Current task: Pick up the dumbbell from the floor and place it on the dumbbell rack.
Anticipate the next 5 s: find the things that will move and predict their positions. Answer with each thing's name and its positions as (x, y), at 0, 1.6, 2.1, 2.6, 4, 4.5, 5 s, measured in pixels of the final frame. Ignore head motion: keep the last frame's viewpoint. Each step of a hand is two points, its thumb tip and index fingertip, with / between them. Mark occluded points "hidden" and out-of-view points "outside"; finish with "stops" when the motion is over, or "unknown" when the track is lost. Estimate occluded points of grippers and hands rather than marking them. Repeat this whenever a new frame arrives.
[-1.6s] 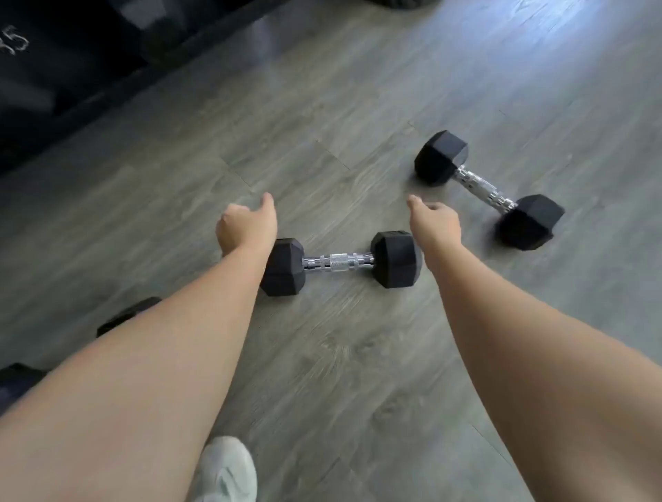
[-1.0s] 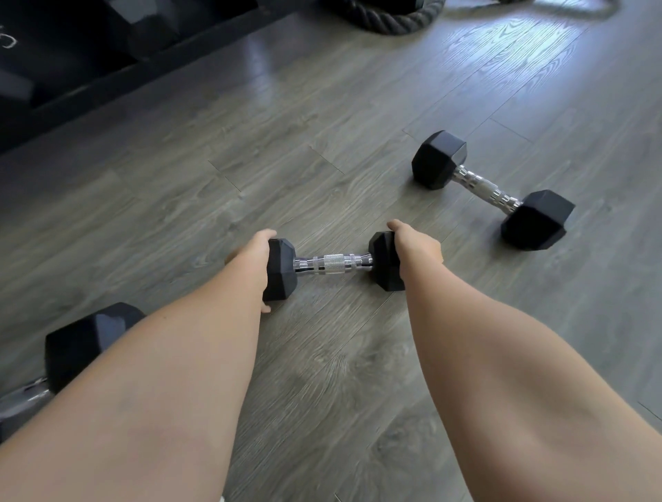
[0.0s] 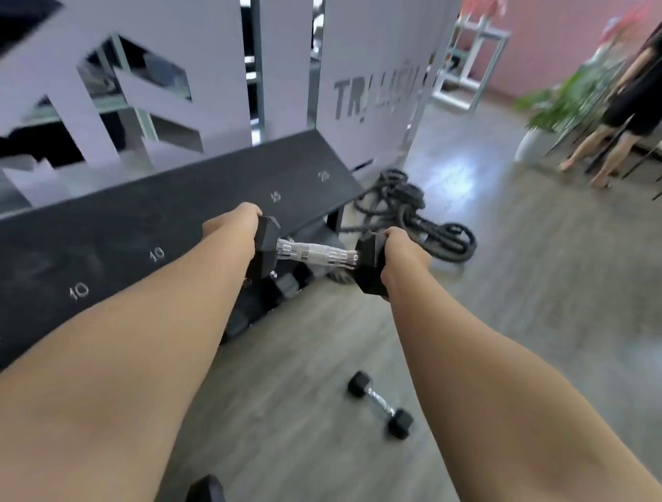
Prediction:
small black hex dumbbell: (317, 254) (210, 224) (207, 221) (215, 237) stops
left hand: (267, 211)/(252, 222) (196, 173)/(184, 175) (194, 172)/(182, 176) (222, 117)/(212, 120) (399, 360)/(389, 355) (382, 381)/(361, 380) (371, 383)/(367, 389)
right hand: (382, 234)/(386, 247) (232, 218)/(230, 231) unknown

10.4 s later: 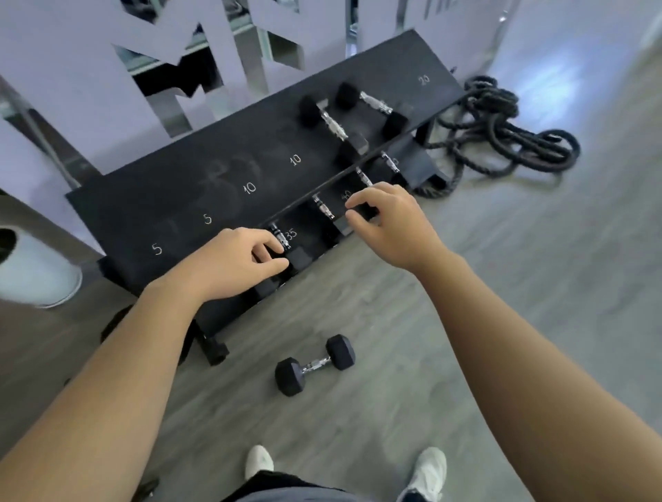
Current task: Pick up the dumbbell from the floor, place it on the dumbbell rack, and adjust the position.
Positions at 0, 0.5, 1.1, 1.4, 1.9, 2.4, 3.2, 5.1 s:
large black hex dumbbell: (316, 364) (316, 364) (316, 364) (314, 362) (315, 364) (315, 364) (313, 365) (208, 304)
left hand: (288, 260)/(286, 254) (251, 278)/(250, 278) (281, 352)/(271, 363) (285, 358)/(284, 371) (288, 363)/(289, 371) (288, 363)/(289, 370) (286, 363)/(289, 372) (192, 281)/(186, 285)
right hand: (351, 212)/(346, 208) (295, 253)/(295, 253) (331, 326)/(338, 325) (333, 333)/(340, 337) (333, 339)/(339, 341) (331, 337)/(336, 343) (331, 340)/(335, 346) (244, 293)/(240, 298)

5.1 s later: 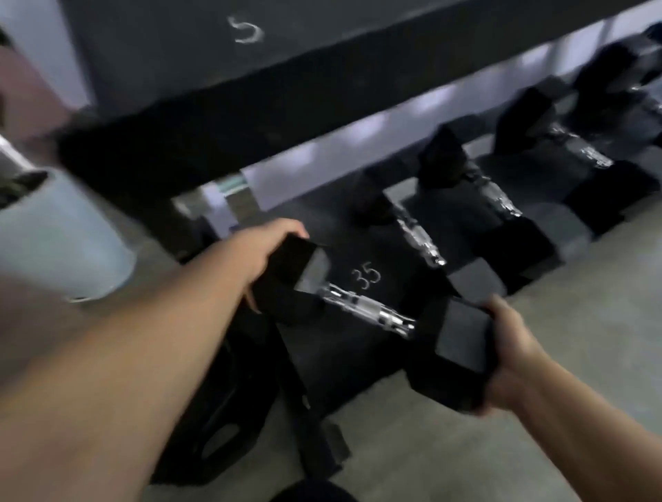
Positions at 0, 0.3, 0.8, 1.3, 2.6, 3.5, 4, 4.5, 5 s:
large black hex dumbbell: (367, 309) (364, 288) (344, 274) (344, 282) (341, 288) (338, 293) (341, 288) (337, 295) (330, 293)
left hand: (325, 242)/(304, 258) (331, 218)/(313, 234) (312, 212)/(294, 225) (309, 221)/(293, 232) (305, 215)/(287, 225) (309, 220)/(283, 227) (302, 221)/(281, 216) (292, 222)/(277, 218) (320, 201)/(317, 198)
right hand: (465, 295)/(443, 312) (453, 292)/(434, 311) (423, 274)/(409, 293) (423, 280)/(402, 299) (413, 289)/(415, 292) (323, 294)/(330, 282) (314, 274)/(335, 292) (312, 263)/(324, 287) (319, 251)/(316, 286)

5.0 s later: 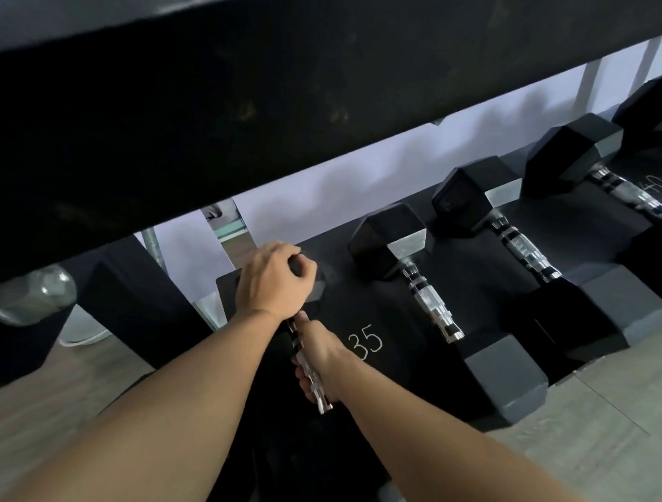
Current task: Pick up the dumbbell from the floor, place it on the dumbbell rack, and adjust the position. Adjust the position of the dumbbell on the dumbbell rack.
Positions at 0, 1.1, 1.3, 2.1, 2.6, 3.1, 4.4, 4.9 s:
large black hex dumbbell: (309, 367) (334, 353) (332, 352) (332, 353) (332, 354) (341, 331) (341, 331) hidden
left hand: (300, 255)/(298, 251) (306, 290)/(272, 255) (307, 291)/(274, 254) (305, 292)/(273, 252) (291, 279)/(270, 255) (391, 491)/(270, 412) unknown
right hand: (299, 314)/(292, 359) (318, 309)/(318, 358) (318, 308)/(320, 357) (325, 317)/(314, 360) (332, 312)/(332, 331) (436, 380)/(433, 288) unknown

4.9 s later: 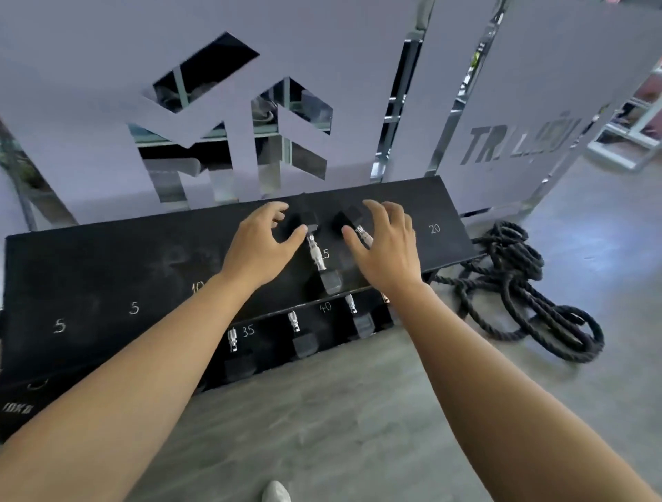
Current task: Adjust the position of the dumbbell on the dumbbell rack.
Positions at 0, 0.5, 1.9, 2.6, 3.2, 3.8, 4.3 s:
small black hex dumbbell: (364, 236) (364, 236) (364, 236) (364, 236) (372, 237) (379, 233) (386, 234)
left hand: (303, 228)/(287, 209) (310, 205)/(303, 202) (322, 213)/(313, 211) (360, 178)/(352, 169) (368, 219)/(348, 207) (379, 214)/(364, 202) (391, 215)/(379, 201)
right hand: (348, 229)/(368, 203) (343, 210)/(351, 207) (335, 269)/(333, 274) (377, 186)/(386, 181) (386, 245)/(396, 245) (399, 250)/(395, 258) (401, 255)/(397, 262)

